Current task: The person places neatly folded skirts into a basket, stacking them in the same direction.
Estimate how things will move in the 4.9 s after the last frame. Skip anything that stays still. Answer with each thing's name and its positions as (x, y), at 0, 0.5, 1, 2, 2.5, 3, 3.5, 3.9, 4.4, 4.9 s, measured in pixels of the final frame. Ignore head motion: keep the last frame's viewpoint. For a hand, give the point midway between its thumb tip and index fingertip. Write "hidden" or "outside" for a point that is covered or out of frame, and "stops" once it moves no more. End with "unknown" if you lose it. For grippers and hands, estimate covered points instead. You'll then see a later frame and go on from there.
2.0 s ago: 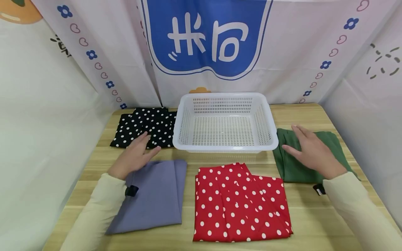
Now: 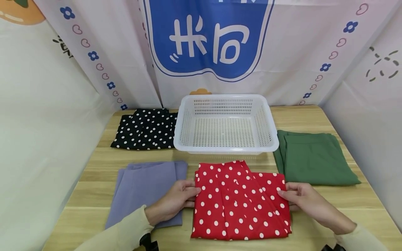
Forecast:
red polka-dot skirt: (240, 202) (241, 190) (226, 135) (224, 130) stops
green skirt: (313, 158) (313, 158) (313, 158) (313, 158) (313, 158) (312, 159) (306, 177) (299, 190) (267, 194) (259, 194)
left hand: (198, 188) (185, 175) (180, 123) (178, 117) (180, 125) (180, 126) unknown
right hand: (272, 193) (279, 172) (258, 122) (271, 111) (294, 147) (294, 159) (290, 176) (282, 189) (249, 195) (247, 188)

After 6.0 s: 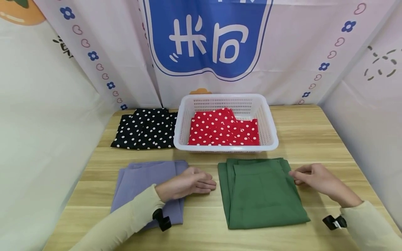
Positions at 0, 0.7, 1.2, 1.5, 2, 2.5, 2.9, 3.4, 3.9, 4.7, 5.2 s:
green skirt: (261, 192) (264, 192) (264, 194) (263, 200) (253, 182) (229, 127) (224, 120) (222, 124) (221, 128) stops
lavender skirt: (149, 187) (149, 187) (149, 187) (149, 187) (149, 187) (149, 187) (149, 187) (149, 187) (149, 187) (150, 196) (167, 195)
left hand: (205, 177) (229, 181) (228, 179) (224, 184) (209, 163) (192, 111) (191, 102) (191, 107) (168, 128) (161, 179) unknown
right hand: (284, 172) (279, 177) (279, 180) (278, 184) (272, 161) (246, 111) (240, 103) (238, 111) (252, 104) unknown

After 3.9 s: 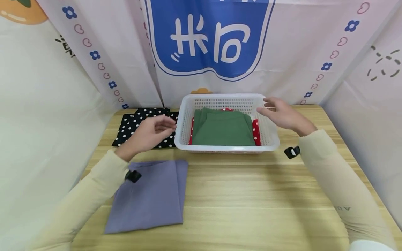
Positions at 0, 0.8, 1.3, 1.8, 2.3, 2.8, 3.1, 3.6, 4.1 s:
lavender skirt: (151, 195) (151, 195) (167, 195) (180, 194) (202, 196) (222, 198) stops
left hand: (169, 127) (162, 179) unknown

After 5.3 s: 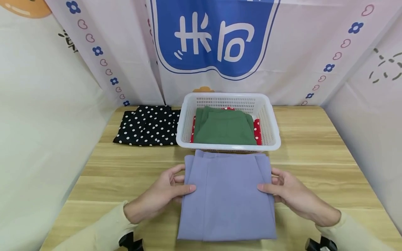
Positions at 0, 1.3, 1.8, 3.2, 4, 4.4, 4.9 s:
lavender skirt: (227, 196) (226, 119) (226, 126) stops
black polka-dot skirt: (148, 126) (148, 126) (148, 126) (147, 130) (149, 156) (153, 176) (178, 193)
left hand: (190, 176) (196, 107) (180, 104) (160, 132) (160, 159) (166, 181) (187, 193)
right hand: (252, 177) (243, 107) (256, 104) (253, 121) unknown

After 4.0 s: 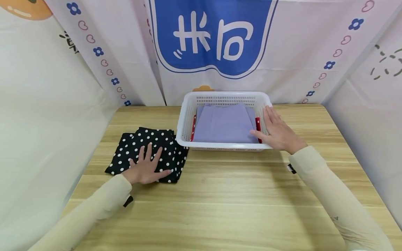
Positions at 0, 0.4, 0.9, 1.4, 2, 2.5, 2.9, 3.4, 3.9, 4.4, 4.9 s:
black polka-dot skirt: (149, 155) (153, 175) (177, 191) (216, 194) (223, 194) (223, 194) (223, 193) (225, 193) (228, 198) (229, 187) (227, 146)
left hand: (160, 158) (166, 179) (187, 191) (222, 194) (207, 179) (173, 175) (183, 178) (184, 180) (180, 184) (178, 169) (180, 132)

